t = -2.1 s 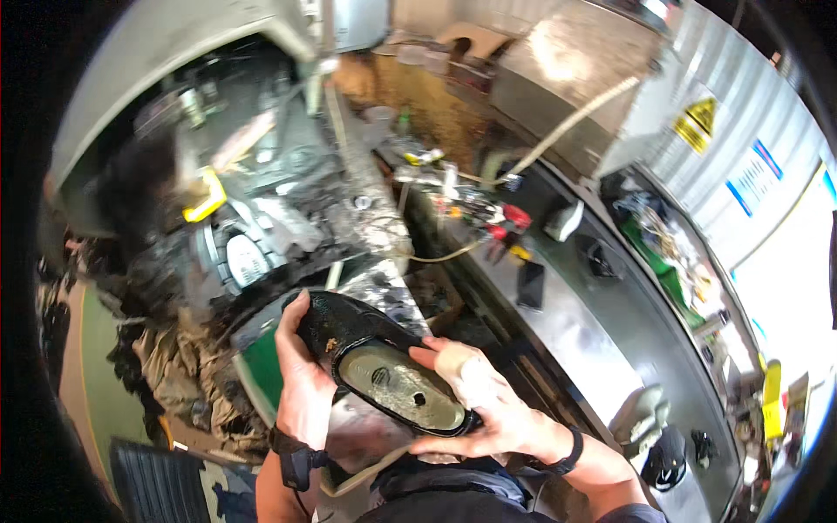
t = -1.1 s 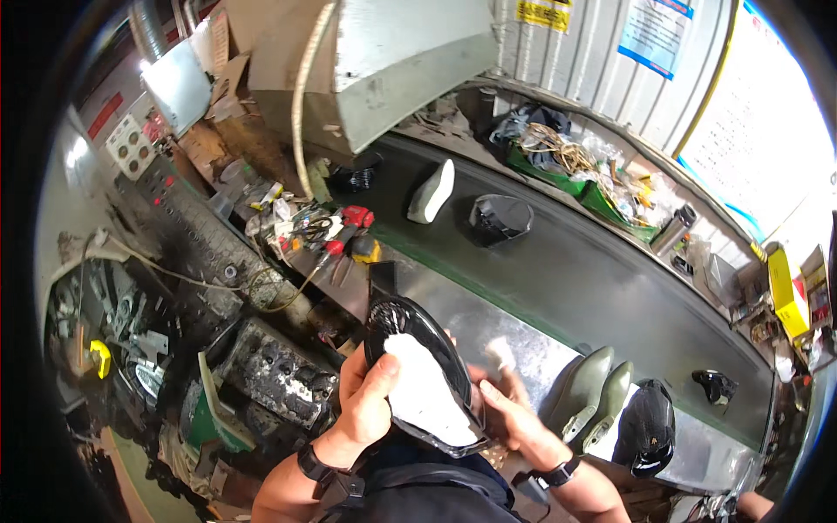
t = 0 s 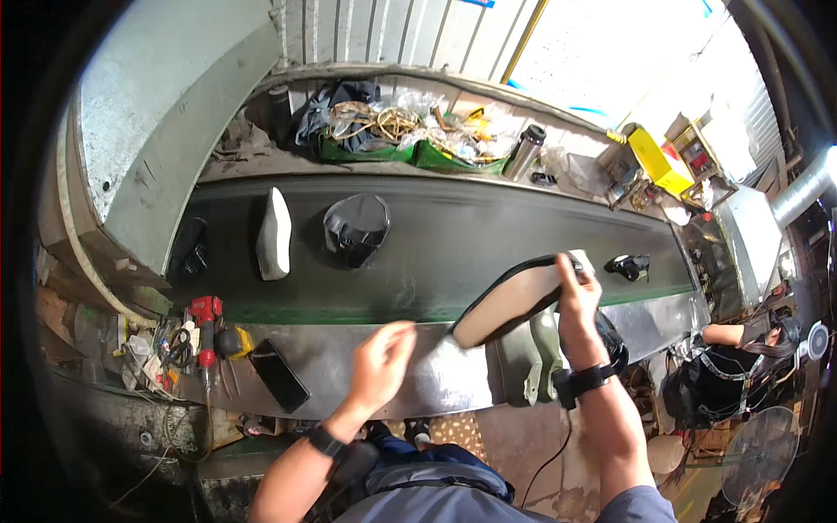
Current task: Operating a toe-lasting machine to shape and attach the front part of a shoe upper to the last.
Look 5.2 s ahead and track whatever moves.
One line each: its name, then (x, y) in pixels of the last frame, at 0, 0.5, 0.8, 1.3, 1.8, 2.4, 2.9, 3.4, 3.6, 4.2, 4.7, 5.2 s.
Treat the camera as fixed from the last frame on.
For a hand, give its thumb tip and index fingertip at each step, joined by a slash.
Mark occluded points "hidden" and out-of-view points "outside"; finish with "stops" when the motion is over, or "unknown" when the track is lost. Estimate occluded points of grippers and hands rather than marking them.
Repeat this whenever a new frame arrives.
black shoe on green last: (513, 301) (577, 250) (577, 250) (577, 250) (577, 250) (577, 250) (577, 250) (577, 250) (577, 250) hidden hidden hidden
black shoe upper: (356, 229) (356, 229) (375, 219) (422, 339) (471, 332) (431, 376) (419, 363) (414, 387) (398, 395) outside hidden hidden
green shoe last: (273, 235) (273, 235) (273, 235) (284, 240) (359, 296) (429, 375) (437, 394) (436, 415) (430, 419) outside outside outside
left hand: (401, 337)/(401, 329) (297, 427)/(285, 418) (295, 416)/(288, 410) (307, 278)/(275, 257) (347, 344)/(358, 325) (403, 338)/(414, 341) (388, 314)/(379, 318) (399, 346)/(376, 348) (371, 351)/(357, 355) outside unknown
right hand: (555, 262)/(559, 259) (422, 279)/(432, 268) (365, 248)/(389, 252) (476, 364)/(473, 354) (523, 370)/(506, 361) (477, 436)/(479, 408) (432, 427)/(465, 378) (440, 443)/(449, 403) (443, 442)/(453, 391) outside outside outside

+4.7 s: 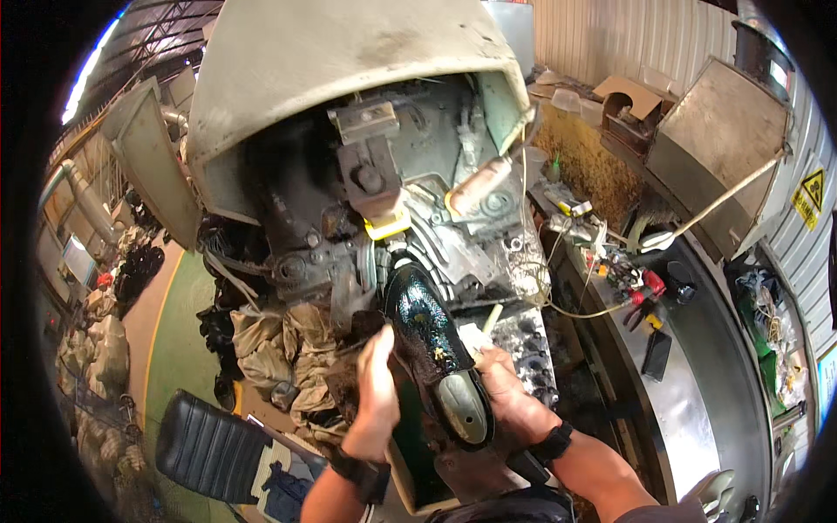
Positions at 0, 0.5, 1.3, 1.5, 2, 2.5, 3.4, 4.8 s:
black shoe upper: (426, 329) (420, 301) (426, 308) (425, 311) (432, 299) (432, 299) (424, 300) (424, 303)
green shoe last: (456, 395) (445, 355) (457, 366) (458, 370) (463, 362) (463, 362) (450, 364) (436, 345)
left hand: (391, 328)/(404, 319) (394, 324)/(407, 328) (398, 334)/(412, 340) (396, 336)/(413, 337) (389, 344)/(402, 344) (393, 459)/(390, 453) (406, 315)/(435, 312) (460, 360)/(406, 325)
right hand: (465, 347)/(460, 338) (450, 309)/(447, 309) (456, 310)/(451, 304) (457, 312)/(451, 307) (481, 309)/(477, 315) (555, 406)/(554, 409) (463, 321)/(457, 318) (495, 365)/(505, 369)

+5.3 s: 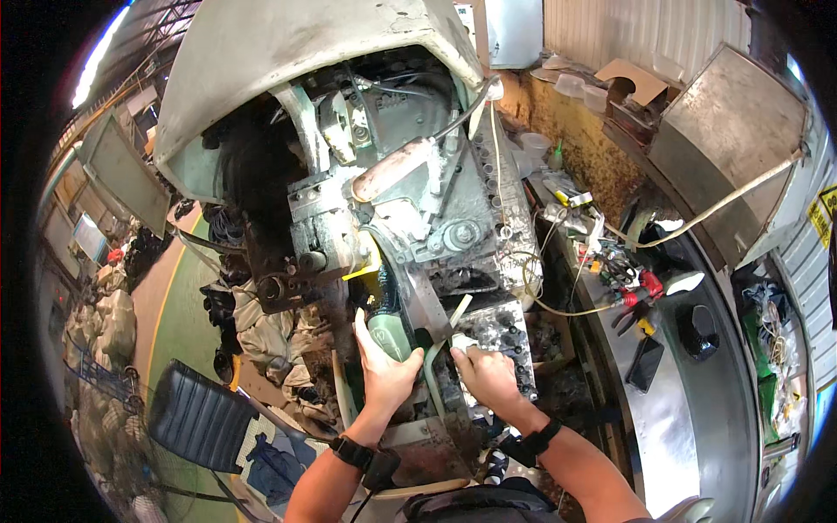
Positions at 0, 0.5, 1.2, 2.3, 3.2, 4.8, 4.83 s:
black shoe upper: (382, 288) (383, 291) (395, 290) (365, 295) (541, 451) hidden hidden
green shoe last: (388, 333) (387, 334) (395, 330) (385, 336) (529, 462) outside outside
black shoe upper: (697, 331) (697, 331) (697, 331) (697, 331) (697, 331) (703, 384) (700, 395)
left hand: (415, 350)/(360, 310) (418, 351)/(361, 313) (418, 353)/(358, 310) (346, 340)/(346, 330) (546, 512)/(514, 391) (669, 385)/(665, 382) (671, 379)/(667, 376)
right hand: (456, 353)/(468, 364) (458, 351)/(471, 364) (457, 352)/(471, 365) (389, 366)/(413, 310) (587, 493)/(558, 477) (717, 398)/(717, 407) (719, 403)/(720, 407)

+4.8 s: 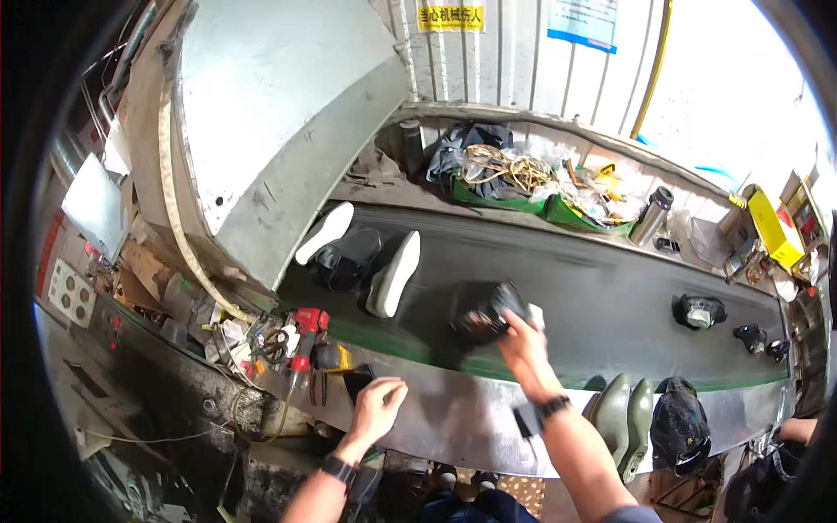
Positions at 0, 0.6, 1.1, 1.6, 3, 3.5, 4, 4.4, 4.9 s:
black shoe upper: (489, 314) (582, 399) (598, 417) (518, 446) (507, 448) (447, 455) outside outside outside
green shoe last: (394, 273) (435, 295) (506, 423) (530, 478) (516, 482) (479, 496) outside outside outside
left hand: (404, 390)/(401, 386) (417, 334)/(432, 308) (524, 499)/(534, 490) (483, 384)/(489, 387) (507, 404)/(482, 398) (422, 400)/(406, 400) outside outside outside
right hand: (508, 315)/(522, 304) (576, 464)/(592, 439) (618, 444)/(621, 428) (537, 514)/(564, 486) (505, 503)/(530, 467) (499, 457)/(504, 428) outside outside outside

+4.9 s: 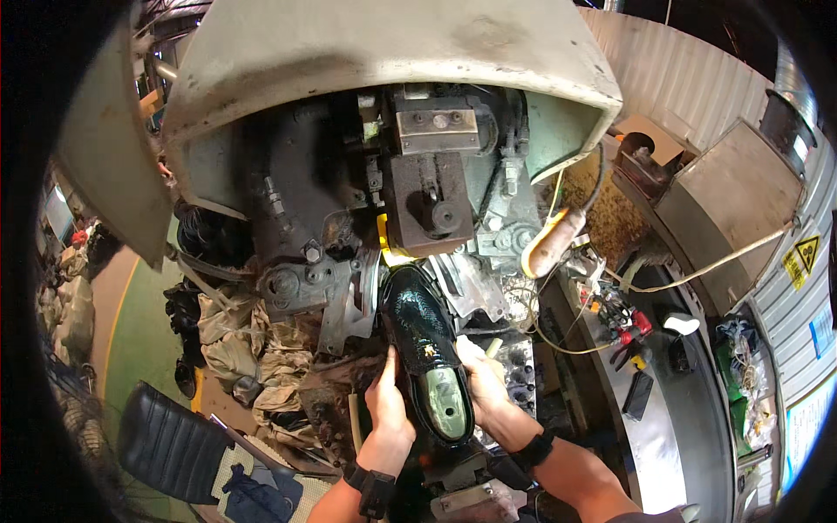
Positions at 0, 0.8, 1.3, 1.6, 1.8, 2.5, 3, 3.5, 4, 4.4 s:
black shoe upper: (421, 327) (423, 344) (422, 339) (421, 330) (422, 329) (421, 328) (426, 330) (426, 330) (428, 343) (425, 342)
left hand: (390, 350)/(408, 352) (391, 361)/(402, 374) (386, 360)/(404, 357) (390, 364)/(419, 354) (388, 369)/(414, 359) (391, 358)/(423, 350) (354, 387)/(360, 382) (362, 480)/(364, 475) (448, 402)/(387, 361) (450, 397)/(393, 358)
right hand: (460, 340)/(455, 346) (453, 349)/(442, 346) (459, 352)/(442, 346) (461, 356)/(434, 354) (462, 357)/(430, 363) (462, 364)/(441, 356) (506, 373)/(495, 371) (562, 402)/(554, 403) (490, 402)/(506, 400) (493, 407)/(502, 409)

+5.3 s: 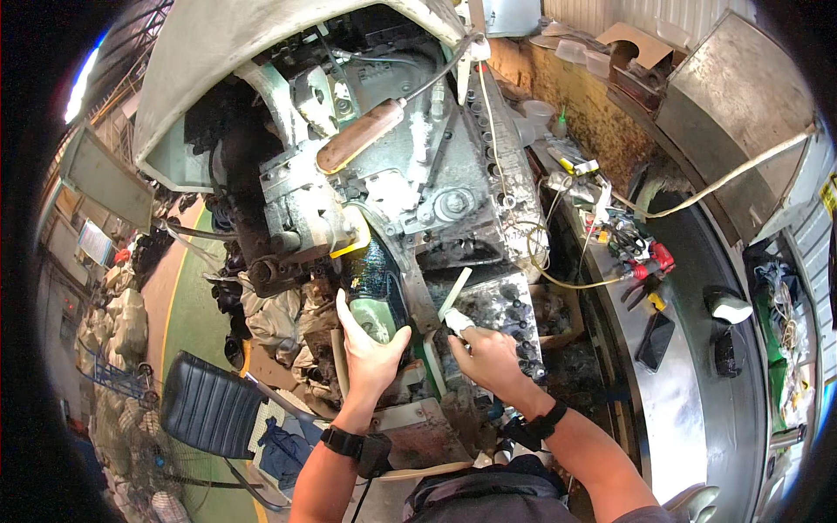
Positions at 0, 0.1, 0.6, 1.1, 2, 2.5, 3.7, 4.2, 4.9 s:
black shoe upper: (371, 275) (374, 273) (372, 277) (377, 277) (342, 290) (475, 441) hidden hidden hidden
green shoe last: (373, 319) (373, 317) (374, 326) (384, 331) (358, 327) (460, 459) hidden hidden hidden
black shoe upper: (726, 352) (726, 352) (726, 352) (726, 352) (726, 352) (726, 352) (726, 352) (764, 409) (726, 465)
green shoe last: (730, 307) (730, 307) (730, 307) (730, 307) (730, 307) (730, 307) (730, 307) (730, 307) (759, 376)
left hand: (405, 330)/(341, 289) (407, 332)/(338, 290) (408, 352)/(341, 294) (367, 320)/(353, 288) (325, 321)/(334, 308) (483, 500)/(427, 355) (588, 389)/(586, 374) (679, 371)/(681, 365) (714, 376)/(733, 370)
right hand: (453, 339)/(465, 343) (454, 337)/(466, 342) (455, 332)/(471, 345) (460, 330)/(473, 333) (374, 364)/(410, 320) (574, 456)/(541, 440) (714, 431)/(713, 431) (739, 436)/(735, 432) (694, 519)/(695, 500)

